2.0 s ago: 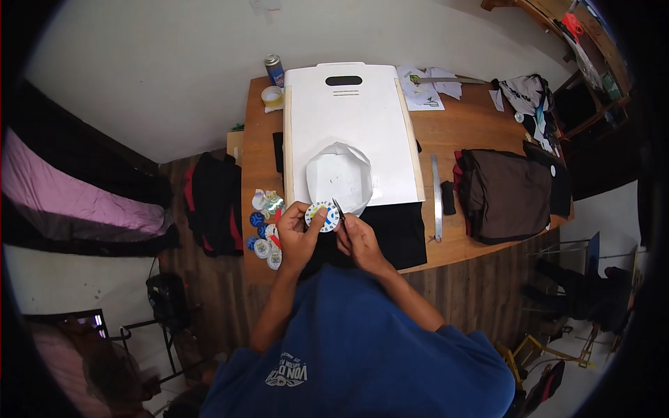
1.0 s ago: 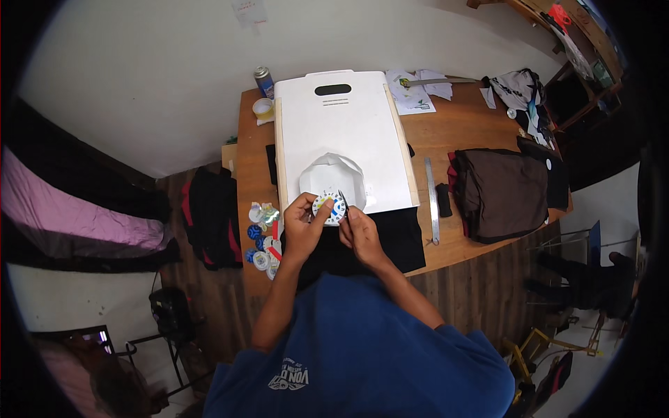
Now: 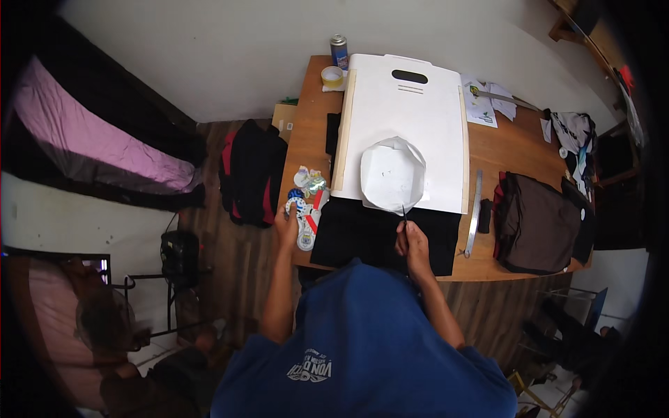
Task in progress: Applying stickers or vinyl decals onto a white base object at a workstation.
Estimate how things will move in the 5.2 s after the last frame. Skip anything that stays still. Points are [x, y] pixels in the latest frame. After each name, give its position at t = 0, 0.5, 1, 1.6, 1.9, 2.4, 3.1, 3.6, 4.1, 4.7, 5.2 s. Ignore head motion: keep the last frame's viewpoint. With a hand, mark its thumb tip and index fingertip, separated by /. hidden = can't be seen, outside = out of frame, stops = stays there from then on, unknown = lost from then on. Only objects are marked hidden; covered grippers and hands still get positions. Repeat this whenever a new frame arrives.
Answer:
round white patch with blue and yellow pattern: [296, 207] [309, 214] stops
small dark thread snips: [405, 217] [406, 214] [421, 208] [435, 202] [412, 210] [399, 211] [388, 200] stops
red and white rectangular patch: [313, 223] hidden hidden [331, 188] [357, 198] [379, 204] [387, 190] stops
left hand: [291, 198]/[294, 198] [306, 215]/[301, 212] [318, 205]/[313, 197] [317, 187]/[318, 185] [337, 197]/[341, 194] [355, 198]/[353, 197] [367, 186]/[367, 187] [371, 188]/[371, 190] unknown

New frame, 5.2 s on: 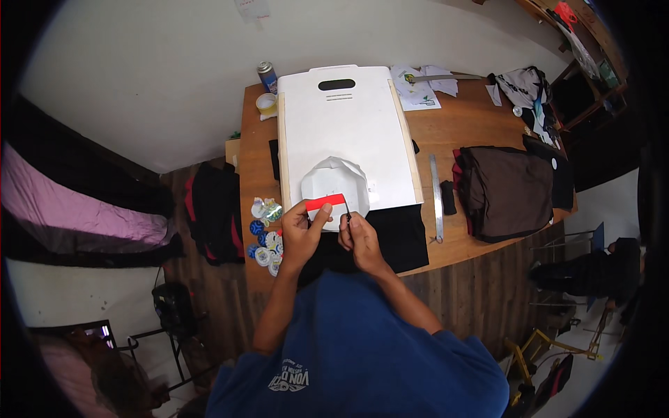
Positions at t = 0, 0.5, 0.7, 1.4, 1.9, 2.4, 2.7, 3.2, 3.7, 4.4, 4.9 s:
small dark thread snips: [347, 210] [348, 210] [348, 210] [350, 210] [351, 208] [364, 197] [369, 195] [354, 196] [348, 205] stops
red and white rectangular patch: [326, 206] [326, 204] [326, 204] [326, 203] [327, 204] [316, 193] [318, 195] [321, 198] [327, 202] stops

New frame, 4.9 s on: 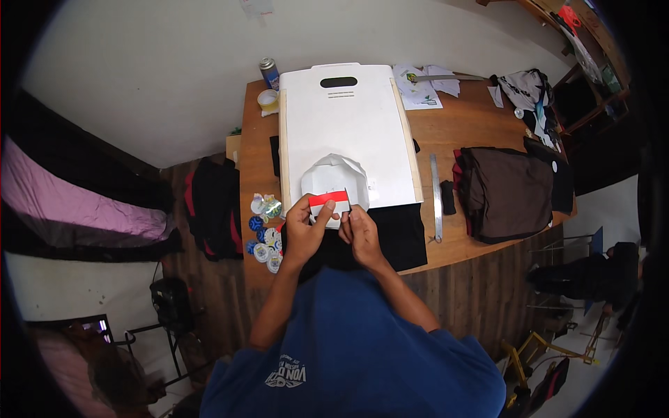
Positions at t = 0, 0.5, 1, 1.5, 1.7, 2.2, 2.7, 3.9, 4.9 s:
small dark thread snips: [349, 205] [352, 202] [348, 205] [349, 205] [349, 206] [348, 207] [348, 207] [368, 191] [337, 216]
left hand: [327, 201]/[328, 203] [326, 200]/[326, 202] [326, 200]/[326, 202] [325, 199]/[324, 202] [324, 199]/[324, 202] [324, 199]/[323, 203] [326, 199]/[325, 202] [329, 207]/[328, 208] [316, 199]/[314, 203]

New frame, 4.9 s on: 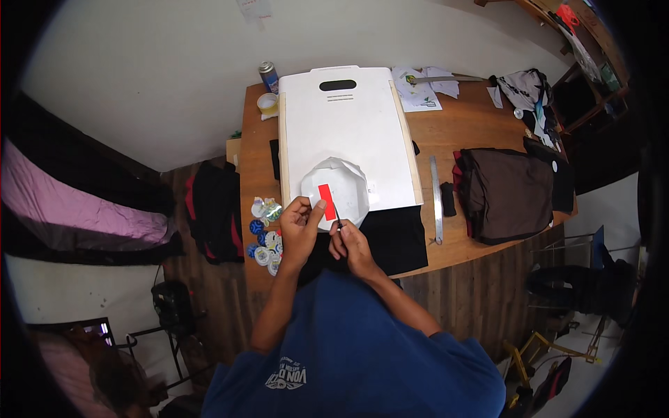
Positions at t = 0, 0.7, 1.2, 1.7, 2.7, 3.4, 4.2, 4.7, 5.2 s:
small dark thread snips: [338, 219] [341, 219] [342, 218] [344, 217] [347, 214] [350, 211] [348, 209] [358, 203] [357, 216]
red and white rectangular patch: [322, 203] [327, 205] [326, 205] [327, 206] [335, 211] [336, 213] [335, 215] [334, 215] [331, 211]
left hand: [316, 202]/[315, 206] [320, 204]/[317, 210] [321, 201]/[318, 210] [322, 203]/[319, 212] [328, 209]/[323, 217] [329, 213]/[326, 220] [331, 213]/[327, 216] [329, 214]/[326, 219] [327, 209]/[319, 217]
right hand: [341, 225]/[326, 232] [342, 224]/[328, 233] [343, 224]/[330, 233] [346, 222]/[332, 232] [348, 221]/[335, 231] [353, 218]/[336, 225] [349, 214]/[333, 219] [356, 211]/[341, 215] [333, 218]/[333, 223]

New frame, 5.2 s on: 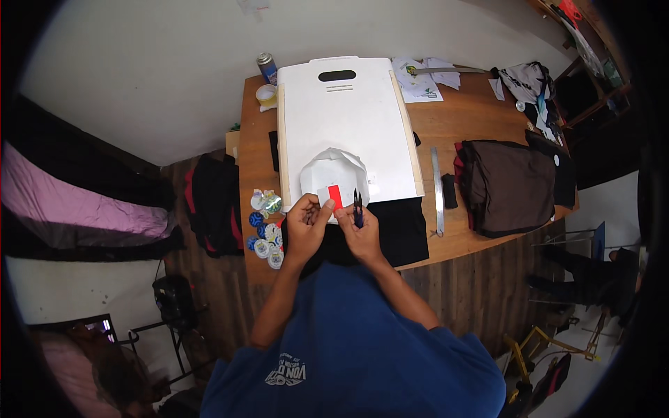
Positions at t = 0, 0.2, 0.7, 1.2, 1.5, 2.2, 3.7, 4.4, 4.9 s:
small dark thread snips: [358, 208] [358, 208] [356, 213] [354, 217] [359, 212] [364, 203] [345, 199] [363, 200] [369, 201]
red and white rectangular patch: [330, 203] [328, 201] [329, 200] [330, 201] [328, 201] [332, 206] [334, 212] [332, 219] [330, 206]
left hand: [326, 201]/[318, 209] [324, 199]/[316, 208] [324, 197]/[318, 207] [324, 198]/[318, 206] [324, 197]/[318, 206] [325, 206]/[320, 211] [324, 197]/[320, 205] [327, 208]/[324, 209] [326, 201]/[324, 195]
right hand: [333, 209]/[333, 214] [335, 210]/[336, 218] [336, 209]/[335, 213] [329, 216]/[333, 223] [333, 213]/[333, 216] [339, 203]/[338, 205] [348, 204]/[330, 210] [334, 209]/[337, 205] [345, 200]/[345, 202]

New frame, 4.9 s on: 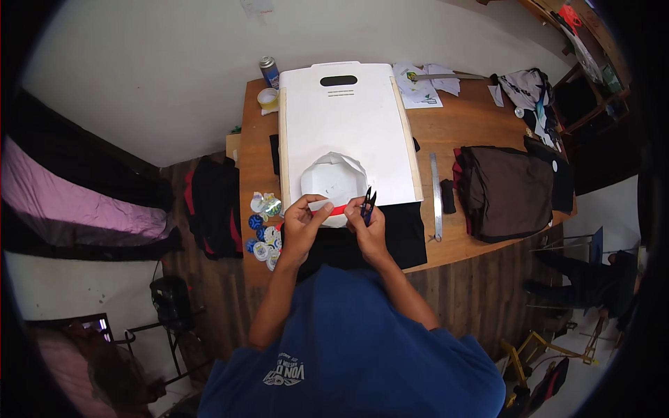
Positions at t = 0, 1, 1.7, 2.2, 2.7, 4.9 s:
small dark thread snips: [368, 206] [342, 206] hidden hidden [346, 207] [346, 208]
right hand: [344, 205]/[344, 206] [346, 212]/[333, 223] unknown

